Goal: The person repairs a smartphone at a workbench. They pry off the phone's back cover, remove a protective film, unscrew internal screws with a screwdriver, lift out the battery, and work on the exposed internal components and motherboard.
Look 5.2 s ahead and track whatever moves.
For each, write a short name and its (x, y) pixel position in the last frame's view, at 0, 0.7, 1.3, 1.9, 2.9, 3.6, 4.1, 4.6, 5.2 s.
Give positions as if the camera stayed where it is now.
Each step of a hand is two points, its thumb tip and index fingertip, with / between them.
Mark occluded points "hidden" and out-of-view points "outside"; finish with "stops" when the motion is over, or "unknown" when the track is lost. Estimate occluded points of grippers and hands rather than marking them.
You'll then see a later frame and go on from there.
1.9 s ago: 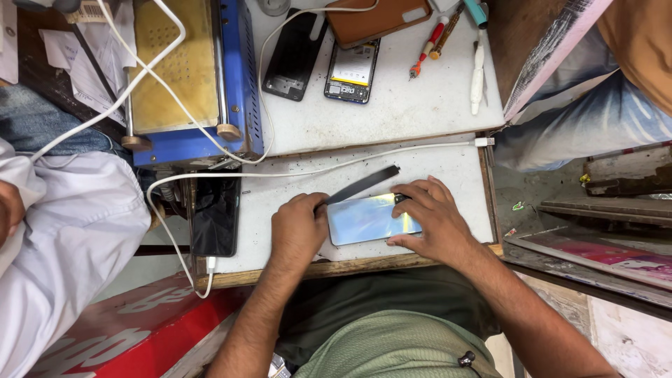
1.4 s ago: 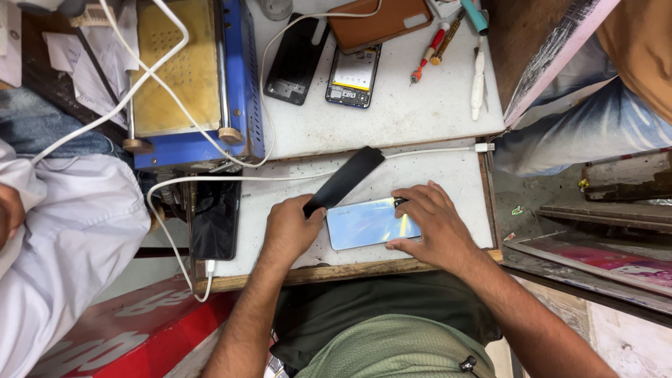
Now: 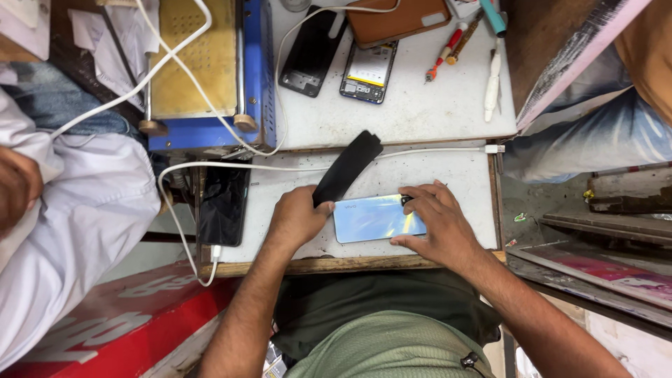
light blue smartphone: (382, 217) (379, 218) (385, 218) (383, 221) (390, 213) (386, 212) (380, 205) (383, 200) (374, 187)
light blue phone back cover: (379, 217) (376, 217) (382, 218) (380, 221) (386, 213) (383, 211) (378, 205) (381, 198) (372, 186)
black HD+ plastic card: (348, 169) (342, 178) (338, 163) (324, 173) (345, 170) (332, 181) (294, 183) (297, 181) (303, 189)
left hand: (332, 207)/(322, 202) (315, 202)/(309, 193) (327, 203)/(320, 195) (327, 216)/(326, 217) (340, 211)/(336, 215) (334, 218)/(331, 231) (331, 215)/(335, 239) (338, 204)/(349, 206) (339, 192)/(338, 189)
right hand: (395, 245)/(408, 216) (393, 245)/(404, 218) (399, 246)/(411, 219) (398, 247)/(411, 221) (400, 242)/(411, 211) (395, 243)/(407, 211) (388, 236)/(407, 207) (385, 233)/(402, 201) (362, 214)/(383, 178)

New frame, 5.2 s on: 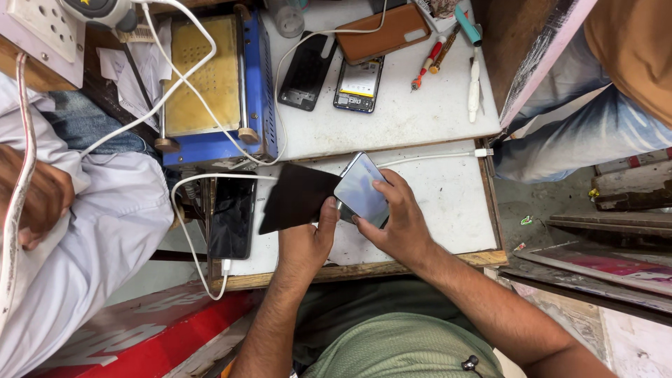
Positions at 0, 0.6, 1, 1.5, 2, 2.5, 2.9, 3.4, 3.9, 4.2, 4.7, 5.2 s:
light blue smartphone: (368, 193) (365, 200) (365, 196) (370, 193) (394, 209) (393, 193) (390, 207) (391, 210) (394, 205) (394, 205) (416, 205) (419, 203)
light blue phone back cover: (365, 192) (363, 199) (363, 195) (369, 192) (393, 215) (407, 220) (390, 225) (399, 232) (402, 229) (404, 230) (418, 207) (421, 207)
black HD+ plastic card: (300, 197) (295, 196) (299, 201) (329, 212) (341, 214) (384, 257) (352, 263) (365, 266) (356, 263) (368, 257) (390, 217) (397, 217)
cracked dark glass screen protector: hidden hidden hidden hidden (341, 209) (339, 185) stops
left hand: (333, 198)/(333, 196) (330, 220)/(334, 233) (338, 214)/(344, 225) (361, 223)/(360, 221) (370, 217)/(366, 208) (365, 224)/(367, 210) (353, 246)/(352, 229) (348, 251)/(345, 241) (344, 256)/(346, 243) (350, 247)/(345, 240) (372, 232)/(372, 220) (382, 232)/(375, 227)
right hand: (358, 220)/(374, 183) (361, 224)/(373, 189) (359, 220)/(377, 188) (367, 218)/(383, 183) (404, 208)/(393, 179) (403, 192)/(404, 199) (397, 221)/(397, 218) (409, 233)/(394, 218) (418, 237)/(399, 215) (419, 236)/(399, 211) (460, 199)/(444, 199) (438, 201)/(439, 201)

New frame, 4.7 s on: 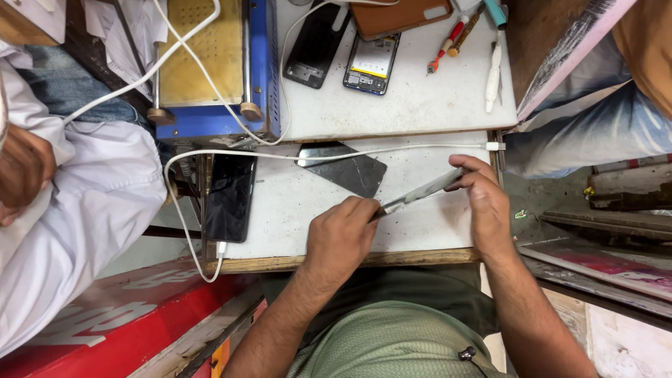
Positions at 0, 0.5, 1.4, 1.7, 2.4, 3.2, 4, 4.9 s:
light blue phone back cover: (422, 195) (422, 195) (417, 195) (415, 199) (413, 198) (413, 200) (427, 212) (430, 213)
black HD+ plastic card: (394, 205) (401, 204) (388, 198) (397, 198) (389, 204) (391, 206) (358, 240) (254, 201)
left hand: (373, 219)/(375, 207) (383, 220)/(377, 214) (357, 232)/(350, 227) (358, 229)/(351, 224) (361, 219)/(360, 215) (357, 226)/(356, 222) (326, 252)/(326, 250) (409, 247)/(402, 222)
right hand: (467, 189)/(450, 188) (440, 190)/(442, 190) (442, 192)/(443, 187) (443, 194)/(442, 186) (440, 196)/(440, 186) (440, 201)/(436, 185) (444, 221)/(432, 187) (451, 224)/(439, 189)

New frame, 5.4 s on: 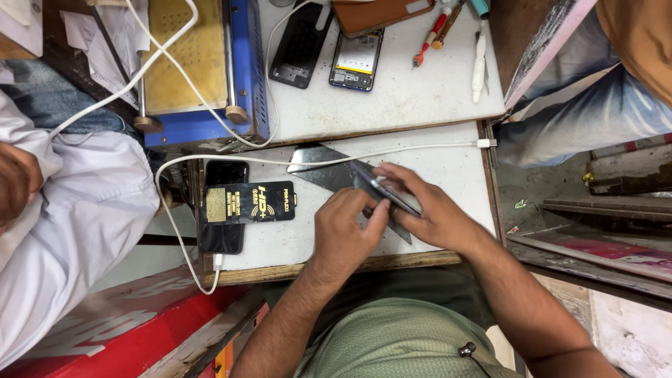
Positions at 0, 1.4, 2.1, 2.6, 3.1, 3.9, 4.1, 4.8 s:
light blue smartphone: (386, 189) (435, 162) (408, 177) (409, 175) (400, 188) (395, 198) (396, 202) (399, 195)
light blue phone back cover: (388, 217) (327, 224) (332, 190) (339, 215) (322, 168) stops
black HD+ plastic card: (250, 203) (250, 203) (248, 205) (228, 215) stops
small camera lens bezel: hidden hidden hidden hidden hidden (363, 168) (363, 171) (345, 173)
left hand: (381, 202)/(370, 205) (303, 198)/(288, 177) (275, 213)/(248, 183) (306, 201)/(298, 189) (357, 195)/(336, 171) (367, 179)/(356, 153) (368, 184)/(355, 158) (342, 182)/(341, 163)
right hand: (399, 213)/(391, 167) (449, 158)/(412, 142) (429, 155)/(388, 156) (432, 154)/(389, 162) (424, 172)/(381, 177) (404, 203)/(378, 170) (400, 205)/(375, 171) (415, 185)/(378, 164)

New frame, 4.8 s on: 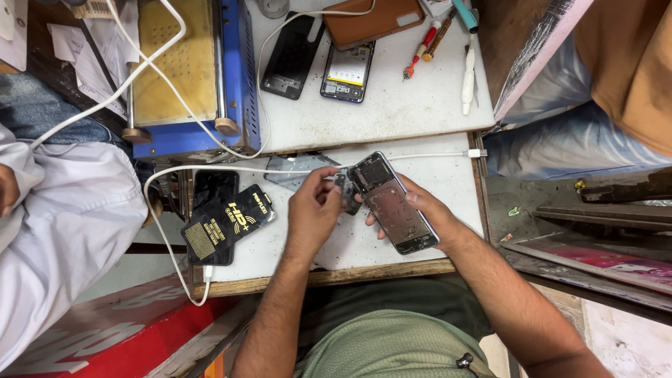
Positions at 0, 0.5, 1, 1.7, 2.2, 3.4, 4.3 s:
light blue smartphone: (393, 204) (400, 196) (392, 211) (391, 220) (391, 220) (386, 220) (381, 235)
small camera lens bezel: (336, 184) (298, 187) stops
red screwdriver: (421, 49) (421, 49) (421, 49) (430, 40) (433, 69) (374, 200) (296, 225)
left hand: (337, 191)/(337, 171) (291, 216)/(288, 197) (296, 232)/(293, 218) (343, 229)/(341, 218) (332, 226)/(333, 216) (343, 230)/(345, 211) (295, 225)/(282, 206)
right hand: (408, 194)/(373, 172) (415, 180)/(389, 168) (390, 199)/(379, 185) (406, 67)/(418, 50) (442, 112)/(441, 106) (398, 221)/(395, 206) (389, 260)/(369, 216)

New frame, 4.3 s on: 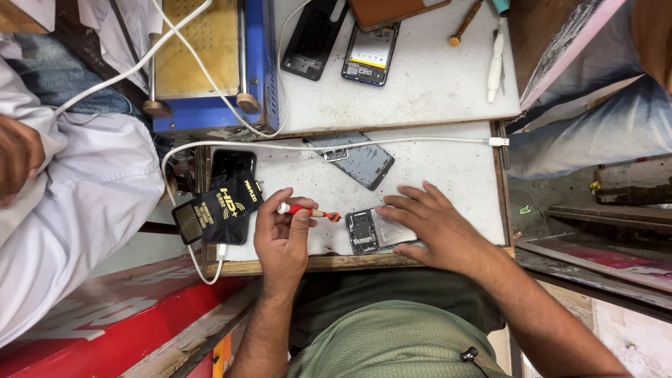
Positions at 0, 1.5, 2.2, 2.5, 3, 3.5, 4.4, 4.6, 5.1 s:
light blue smartphone: (391, 228) (385, 211) (385, 209) (385, 208) (383, 207) (376, 209) stops
red screwdriver: (308, 212) (339, 190) (362, 188) (370, 185) (363, 187) (353, 182) (360, 186) (357, 184) (349, 182)
left hand: (305, 213)/(293, 193) (341, 189)/(331, 173) (359, 193)/(366, 173) (360, 191)/(370, 171) (364, 188)/(356, 175) (359, 182)/(348, 178) (354, 189)/(365, 171) (358, 188)/(355, 175) (355, 185)/(347, 172)
right hand: (398, 253)/(380, 208) (423, 220)/(409, 186) (416, 214)/(405, 183) (404, 205)/(403, 183) (376, 210)/(375, 188) (375, 217)/(370, 199) (375, 216)/(368, 198) (376, 219)/(368, 200) (374, 206)/(370, 186)

